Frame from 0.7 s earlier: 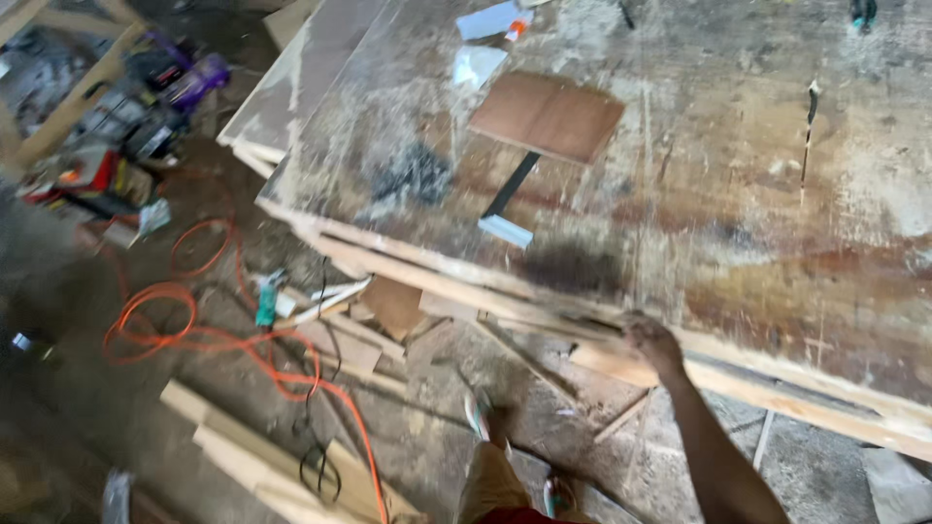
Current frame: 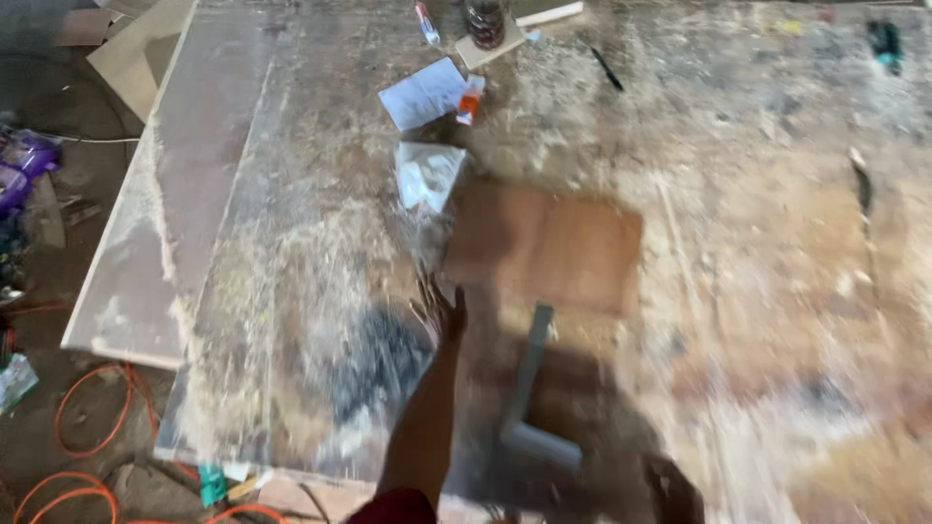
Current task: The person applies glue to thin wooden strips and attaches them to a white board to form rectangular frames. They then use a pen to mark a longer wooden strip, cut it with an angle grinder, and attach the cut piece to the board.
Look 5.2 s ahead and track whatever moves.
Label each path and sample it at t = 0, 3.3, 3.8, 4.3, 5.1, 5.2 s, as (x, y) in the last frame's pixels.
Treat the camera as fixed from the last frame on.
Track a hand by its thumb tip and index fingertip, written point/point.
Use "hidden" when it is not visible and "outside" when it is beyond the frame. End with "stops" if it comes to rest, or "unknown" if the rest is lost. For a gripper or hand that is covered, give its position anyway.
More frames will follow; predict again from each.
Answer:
small white glue bottle with orange label: (469, 102) outside outside outside outside outside
right hand: (638, 430)/(640, 427) outside unknown

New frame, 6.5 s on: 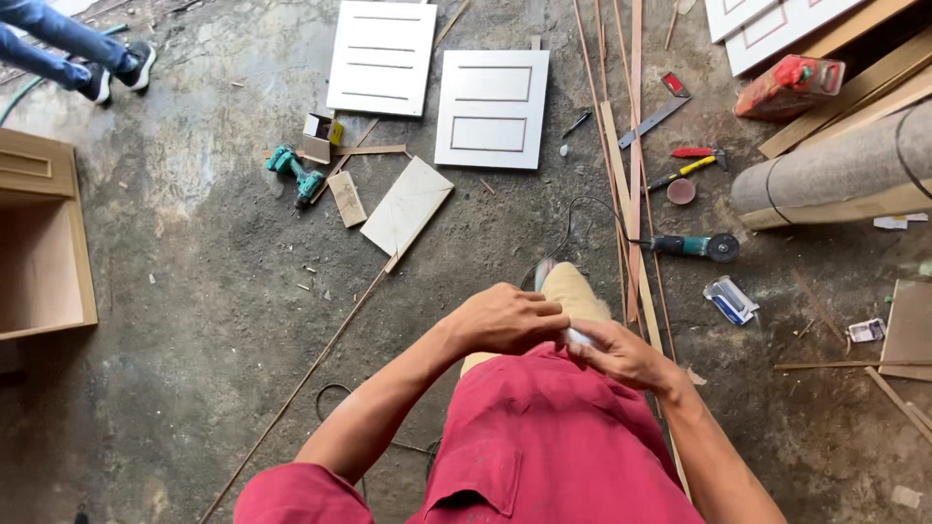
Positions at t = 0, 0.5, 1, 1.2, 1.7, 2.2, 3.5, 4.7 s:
small white glue bottle with orange label: (578, 338) (541, 81) (540, 78) (541, 93) (580, 100) (582, 113) (558, 95) (554, 98)
left hand: (557, 331)/(550, 327) (535, 69)/(529, 72) (535, 70)/(535, 73) (537, 84)/(537, 89) (557, 85)/(556, 84) (559, 103)/(562, 92) (532, 106)/(531, 94) (532, 106)/(524, 97)
right hand: (567, 339)/(554, 340) (534, 93)/(533, 103) (537, 83)/(538, 91) (538, 98)/(541, 105) (576, 99)/(575, 98) (579, 113)/(581, 112) (552, 96)/(553, 95) (551, 97)/(548, 97)

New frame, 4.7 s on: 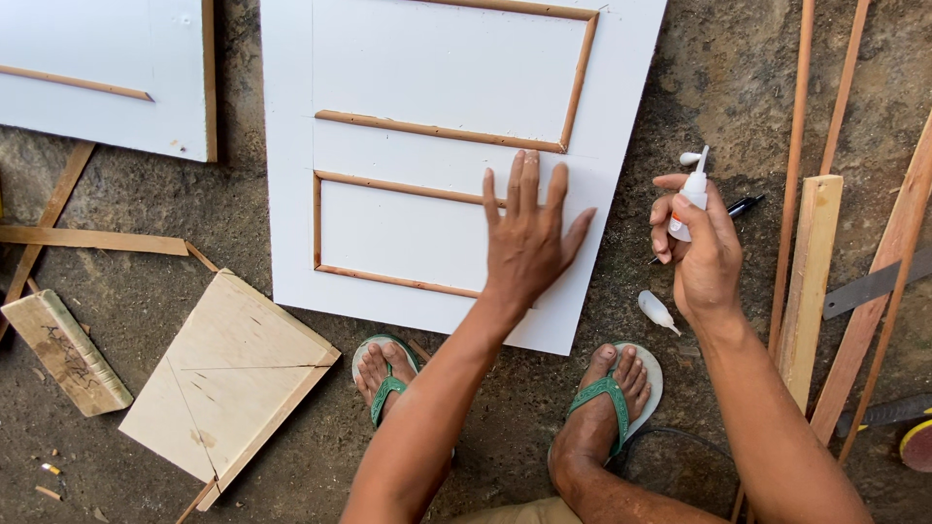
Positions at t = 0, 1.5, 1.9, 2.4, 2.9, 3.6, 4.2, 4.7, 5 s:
small white glue bottle with orange label: (689, 202) (710, 212) (710, 215) (711, 217) (708, 214) (613, 182) (603, 182) stops
left hand: (589, 209)/(564, 170) (586, 182)/(560, 94) (583, 186)/(563, 99) (598, 195)/(542, 87) (578, 186)/(553, 91) (509, 167)/(491, 140) (507, 168)/(492, 142) unknown
right hand: (679, 198)/(661, 180) (707, 205)/(684, 184) (702, 208)/(680, 186) (704, 212)/(683, 188) (704, 205)/(701, 191) (602, 192)/(616, 178) stops

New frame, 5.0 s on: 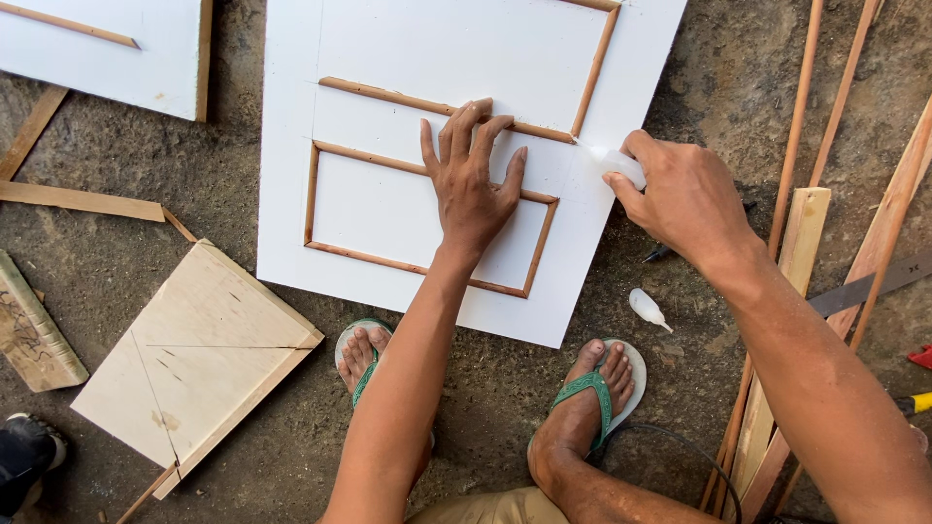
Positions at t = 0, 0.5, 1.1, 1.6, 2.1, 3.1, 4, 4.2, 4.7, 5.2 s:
small white glue bottle with orange label: (620, 166) (624, 167) (625, 170) (632, 165) (622, 159) (624, 166) (627, 168) (650, 162) (747, 126) (772, 120)
right hand: (616, 178)/(628, 163) (620, 176)/(632, 163) (621, 179)/(632, 166) (627, 176)/(639, 163) (622, 171)/(630, 155) (625, 177)/(635, 162) (630, 179)/(636, 163) (641, 176)/(646, 165) (736, 120)/(753, 108) (747, 121)/(765, 105)

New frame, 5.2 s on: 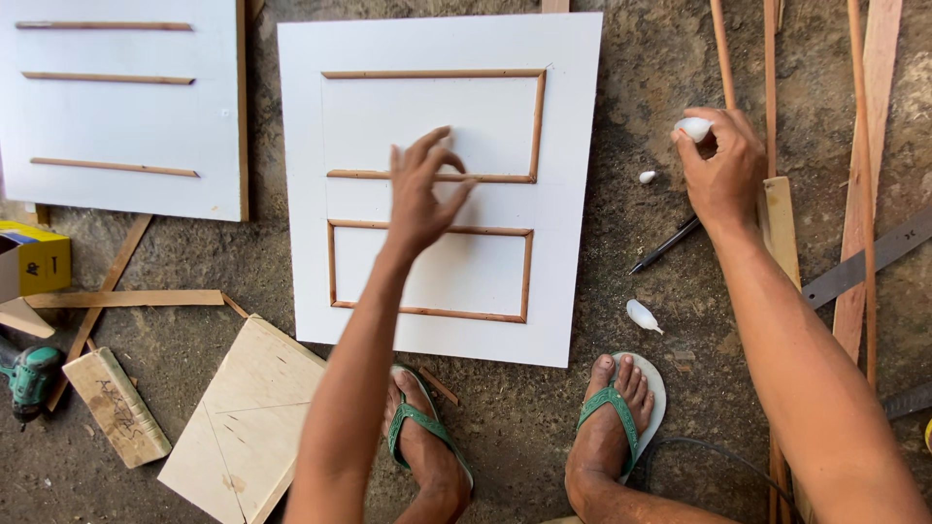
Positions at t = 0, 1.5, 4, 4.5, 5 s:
white board with rectangular wooden frames: (434, 194) (442, 187) (505, 178) stops
long thin wooden strip: hidden hidden outside outside (197, 482)
left hand: (473, 187)/(462, 177) (329, 308)/(304, 305) outside (207, 486)/(213, 486) (304, 321)/(301, 347)
right hand: (674, 134)/(684, 119) (560, 252)/(584, 222) unknown

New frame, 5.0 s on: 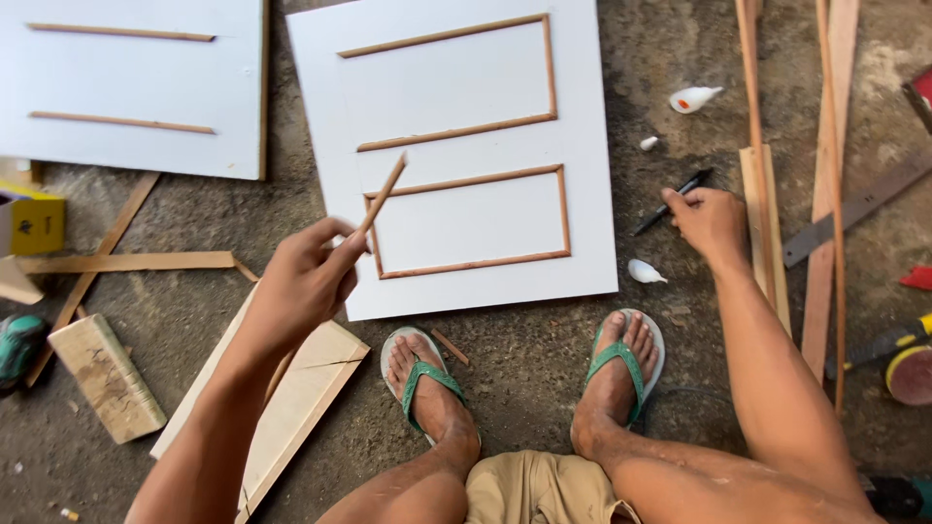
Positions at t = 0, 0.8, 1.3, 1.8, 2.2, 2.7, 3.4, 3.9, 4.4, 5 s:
long thin wooden strip: (288, 357) (299, 508) outside (377, 515) (376, 382) (348, 248) (346, 176) (349, 170) (350, 173) (357, 180)
black pen: (671, 202) hidden hidden hidden (419, 93) (395, 104) (412, 92) (411, 89) (412, 90) (419, 80)
left hand: (364, 235)/(360, 260) (409, 321)/(425, 286) (328, 494)/(343, 500) outside (390, 506)/outside (346, 268)/(336, 256) (355, 215)/(346, 192) (360, 207)/(351, 183) stops
right hand: (667, 190)/(676, 223) (546, 206)/(533, 176) unknown

